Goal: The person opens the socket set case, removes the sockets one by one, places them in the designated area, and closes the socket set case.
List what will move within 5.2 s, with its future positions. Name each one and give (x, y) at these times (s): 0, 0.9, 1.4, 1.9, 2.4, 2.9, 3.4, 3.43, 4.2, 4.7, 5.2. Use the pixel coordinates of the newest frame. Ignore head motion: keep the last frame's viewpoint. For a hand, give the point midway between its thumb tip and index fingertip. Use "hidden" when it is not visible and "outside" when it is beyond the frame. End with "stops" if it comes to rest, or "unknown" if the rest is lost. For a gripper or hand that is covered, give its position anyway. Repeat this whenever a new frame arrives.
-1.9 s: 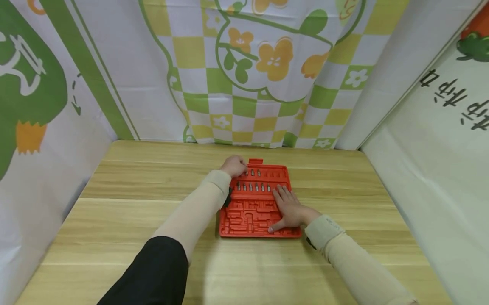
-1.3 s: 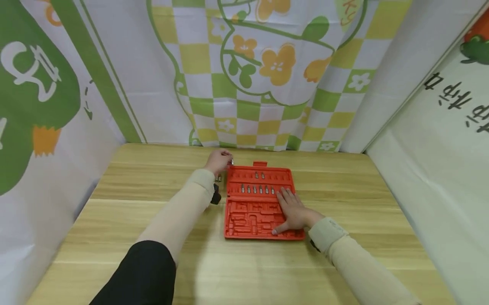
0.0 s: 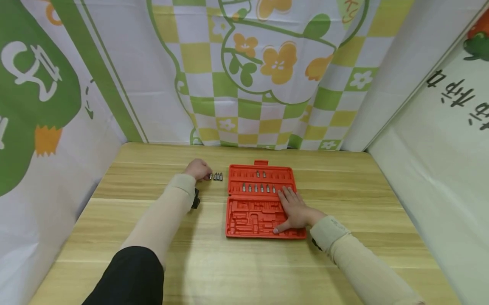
small silver bit socket: (258, 174) (258, 174) (258, 174) (258, 174) (258, 174) (258, 174) (258, 175) (258, 175) (259, 173) (241, 163) (223, 164)
left hand: (215, 173) (214, 174) (215, 170) (241, 163) (259, 166) (262, 171) (266, 174) (265, 174) (263, 168) (245, 157) (227, 159)

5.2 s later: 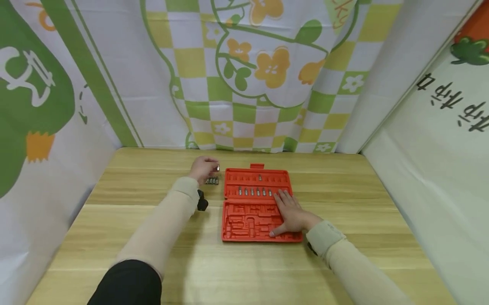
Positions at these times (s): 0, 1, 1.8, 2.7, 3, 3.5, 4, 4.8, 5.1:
small silver bit socket: (219, 168) (204, 181) (204, 181) hidden hidden hidden hidden (205, 181) (205, 181)
left hand: (222, 163) (208, 175) (206, 177) (219, 177) (218, 176) (214, 168) (240, 161) (262, 168) (265, 173)

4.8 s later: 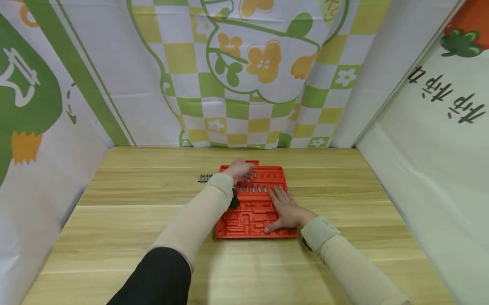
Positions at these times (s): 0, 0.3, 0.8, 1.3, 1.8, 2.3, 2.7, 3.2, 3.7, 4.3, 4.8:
small silver bit socket: (255, 175) (255, 175) (255, 176) (255, 176) (255, 173) (244, 163) (228, 162) (208, 165) (196, 174) (196, 179) (196, 179)
left hand: (257, 165) (260, 169) (260, 173) (260, 171) (260, 169) (246, 158) (231, 157) (212, 160) (200, 170) (200, 175) (199, 177)

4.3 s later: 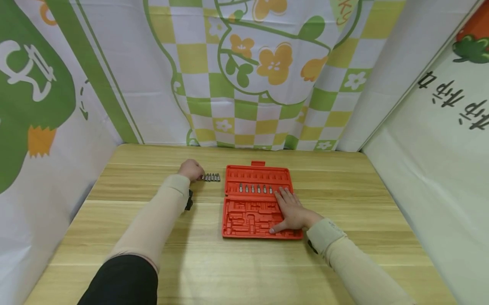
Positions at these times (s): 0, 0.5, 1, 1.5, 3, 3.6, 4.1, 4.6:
small silver bit socket: (241, 188) (241, 188) (241, 188) (241, 188) (241, 190) (242, 186) (231, 174) (220, 168)
left hand: (207, 174) (206, 176) (206, 172) (235, 172) (247, 186) (246, 181) (235, 170) (222, 163)

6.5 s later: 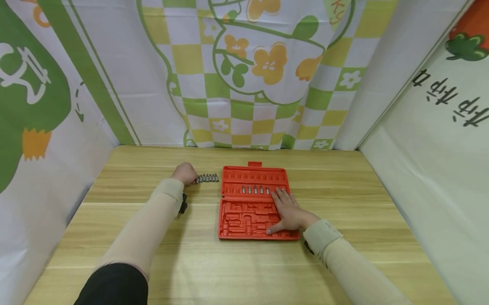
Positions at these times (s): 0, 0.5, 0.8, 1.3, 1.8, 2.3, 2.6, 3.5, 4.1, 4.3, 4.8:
small silver bit socket: (243, 190) (243, 190) (243, 190) (243, 190) (243, 190) (243, 189) (243, 189) (244, 189) (225, 169) (218, 168) (203, 170)
left hand: (198, 179) (196, 176) (216, 169) (241, 182) (247, 184) (251, 185) (252, 184) (248, 183) (228, 165) (221, 163) (207, 165)

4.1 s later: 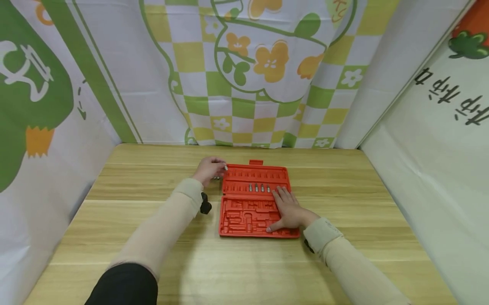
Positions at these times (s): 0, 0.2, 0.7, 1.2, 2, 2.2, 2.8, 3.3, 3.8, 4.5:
small silver bit socket: (226, 168) (219, 167) (204, 168) (194, 174) (195, 179) stops
left hand: (229, 163) (222, 162) (208, 163) (199, 171) (197, 176) (198, 177) (197, 175) (225, 167) (250, 181) (255, 186)

